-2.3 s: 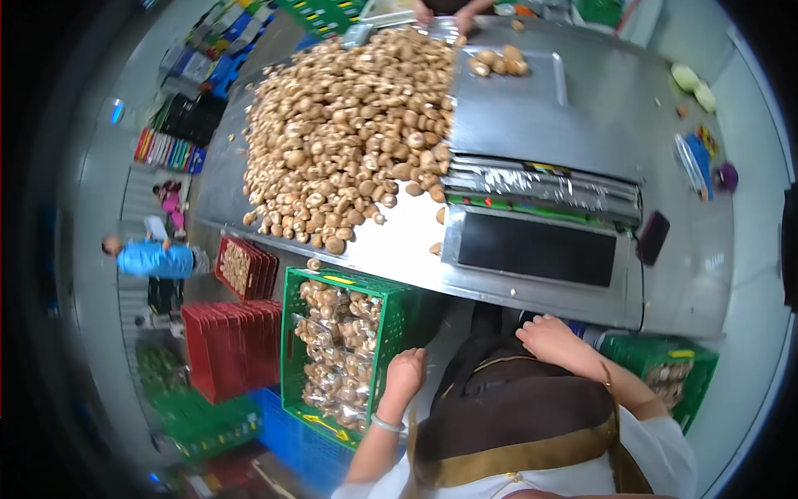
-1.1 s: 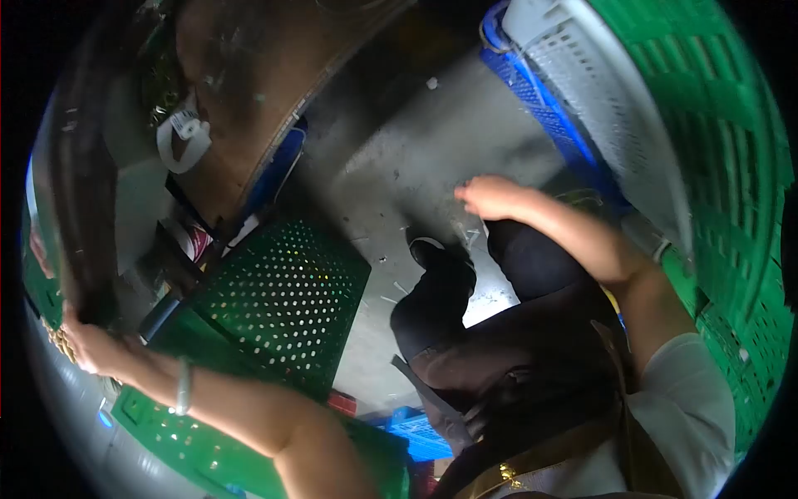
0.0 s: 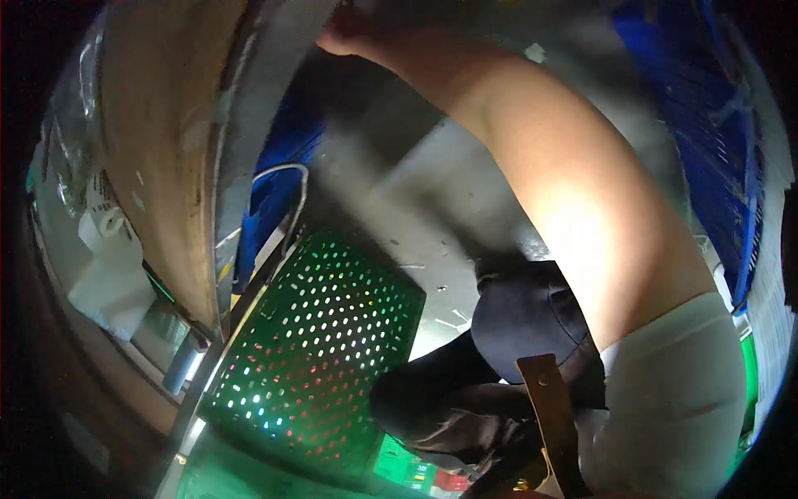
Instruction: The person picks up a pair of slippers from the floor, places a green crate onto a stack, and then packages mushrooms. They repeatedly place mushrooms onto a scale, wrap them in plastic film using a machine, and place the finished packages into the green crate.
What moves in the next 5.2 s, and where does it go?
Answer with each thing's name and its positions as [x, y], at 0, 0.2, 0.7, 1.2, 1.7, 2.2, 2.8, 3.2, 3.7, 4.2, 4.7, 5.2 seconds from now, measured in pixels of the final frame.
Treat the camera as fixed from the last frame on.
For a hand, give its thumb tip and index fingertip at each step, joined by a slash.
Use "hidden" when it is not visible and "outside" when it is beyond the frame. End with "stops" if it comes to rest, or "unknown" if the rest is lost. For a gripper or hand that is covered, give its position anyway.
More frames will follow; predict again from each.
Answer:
red plastic bag: hidden hidden [379, 45] [400, 81] [413, 53] outside stops
pink slipper: hidden hidden [471, 83] [510, 163] [501, 138] [476, 112] [503, 141] stops
pink slipper: hidden hidden hidden hidden hidden [394, 42] [397, 185] [416, 159] outside stops
right hand: [304, 81]/[288, 72] [301, 91]/[288, 82] [495, 119]/[494, 112] [481, 133]/[479, 134] [426, 41]/[430, 25] [488, 126]/[479, 90] [346, 186]/[354, 170] [449, 182]/[446, 179] unknown

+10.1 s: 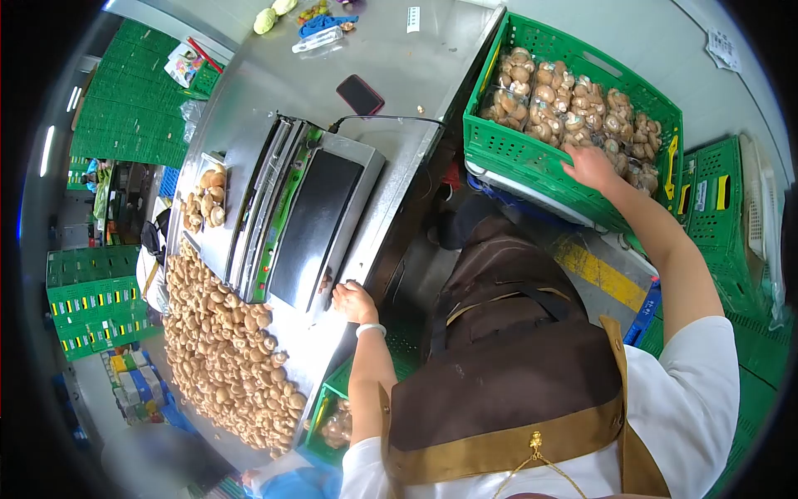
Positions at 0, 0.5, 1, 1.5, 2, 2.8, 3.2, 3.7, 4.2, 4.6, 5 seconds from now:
clear tray of mushrooms: [213, 197] [213, 197] [213, 197] [207, 191] [230, 198] [218, 195] [218, 195] [219, 196] [258, 229] [290, 231] [326, 226]
clear plastic wrapping film: [268, 210] [268, 210] [268, 210] [268, 210] [268, 210] [269, 213] [182, 189] [234, 193] [270, 229] [269, 219] [269, 219]
left hand: [346, 284]/[347, 290] [346, 284]/[346, 289] [304, 269]/[302, 273] [194, 207]/[191, 214] [212, 200]/[215, 197] [241, 256]/[243, 264] [140, 241]/[145, 236] [208, 215]/[215, 219] [238, 251]/[256, 262] [274, 267]/[275, 273] [294, 262]/[288, 257]
right hand: [566, 164]/[573, 152] [565, 165]/[573, 156] [483, 124]/[481, 107] [193, 178]/[187, 170] [219, 190]/[210, 174] [265, 169]/[273, 159] [179, 116]/[180, 124] [217, 166]/[228, 165] [251, 187]/[268, 187] [298, 189]/[302, 183] [365, 164]/[366, 157]

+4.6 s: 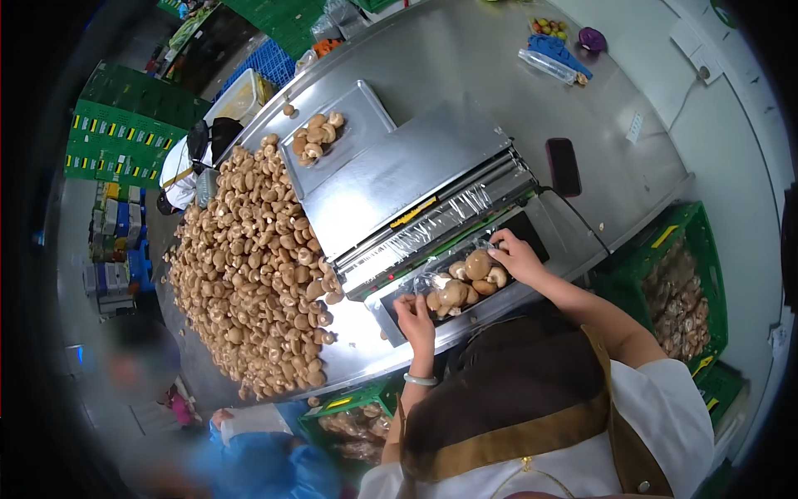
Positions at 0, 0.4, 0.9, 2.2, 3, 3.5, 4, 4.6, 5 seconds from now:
clear tray of mushrooms: [465, 283] [498, 298] [514, 368] [368, 414] hidden hidden hidden hidden hidden
clear tray of mushrooms: [317, 136] [317, 136] [317, 136] [317, 136] [317, 136] [334, 139] [391, 181] stops
clear plastic wrapping film: [434, 230] [434, 230] [434, 230] [434, 230] [434, 230] [434, 230] [434, 230] [417, 223] [396, 188]
left hand: [416, 295]/[412, 300] [433, 297]/[432, 290] [507, 341]/[508, 322] [363, 414]/[373, 409] [305, 159]/[276, 151] [334, 157]/[295, 137] [380, 206]/[335, 187] [333, 260]/[335, 268] [343, 170]/[341, 173]
right hand: [495, 247]/[499, 241] [560, 269]/[565, 265] [503, 366]/[500, 366] [386, 410]/[382, 406] [336, 122]/[347, 104] [349, 130]/[351, 104] [427, 178]/[424, 145] [481, 168]/[486, 179] [399, 125]/[404, 124]

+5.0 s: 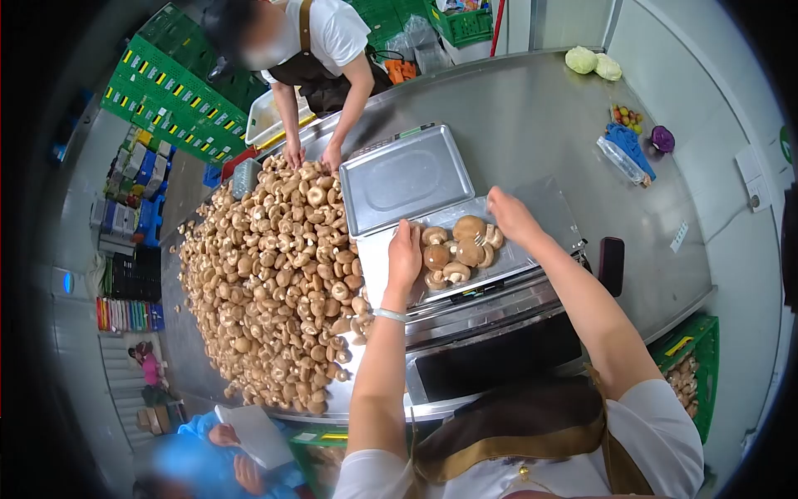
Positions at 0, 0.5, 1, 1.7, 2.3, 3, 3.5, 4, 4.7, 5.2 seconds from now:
clear tray of mushrooms: [459, 249] [470, 287] [490, 364] [524, 380] [554, 466] [385, 470] [385, 469] hidden hidden hidden
clear tray of mushrooms: hidden hidden [395, 175] [395, 175] [395, 175] [395, 175] [395, 175] [395, 175] [396, 175] [462, 248]
clear plastic wrapping film: [459, 256] [470, 289] [489, 327] [480, 308] stops
left hand: [416, 228]/[411, 229] [428, 273]/[430, 278] [455, 354]/[450, 361] [464, 369]/[462, 364] [561, 456]/[578, 429] [379, 482]/[372, 465] [371, 476]/[373, 476] [341, 423]/[341, 424] [365, 176]/[362, 182] [424, 254]/[418, 251]
right hand: [487, 199]/[490, 198] [500, 256]/[506, 259] [524, 338]/[531, 338] [591, 365]/[595, 362] [542, 465]/[532, 459] [407, 485]/[381, 464] [414, 481]/[404, 473] [437, 428]/[430, 417] [409, 163]/[417, 148] [486, 241]/[489, 214]

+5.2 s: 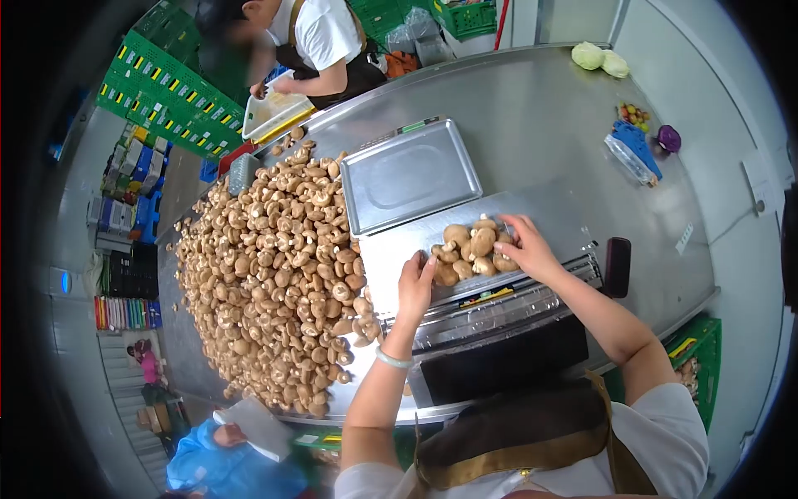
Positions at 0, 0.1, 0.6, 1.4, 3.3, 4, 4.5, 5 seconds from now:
clear tray of mushrooms: [471, 251] [476, 257] [478, 257] [484, 288] [562, 426] [441, 451] outside [358, 498]
clear plastic wrapping film: [499, 312] [499, 312] [491, 308] [474, 269] [481, 291] stops
left hand: [431, 257]/[424, 252] [431, 277]/[424, 270] [429, 327]/[426, 334] [439, 270]/[441, 268] [552, 402]/[552, 382] [407, 463]/[423, 443] outside [349, 495]/outside
right hand: [497, 244]/[501, 215] [510, 259]/[513, 229] [552, 291]/[558, 295] [497, 248]/[498, 249] [576, 411]/[561, 415] [464, 458]/[448, 420] [408, 493]/[385, 494] [427, 482]/[414, 482]

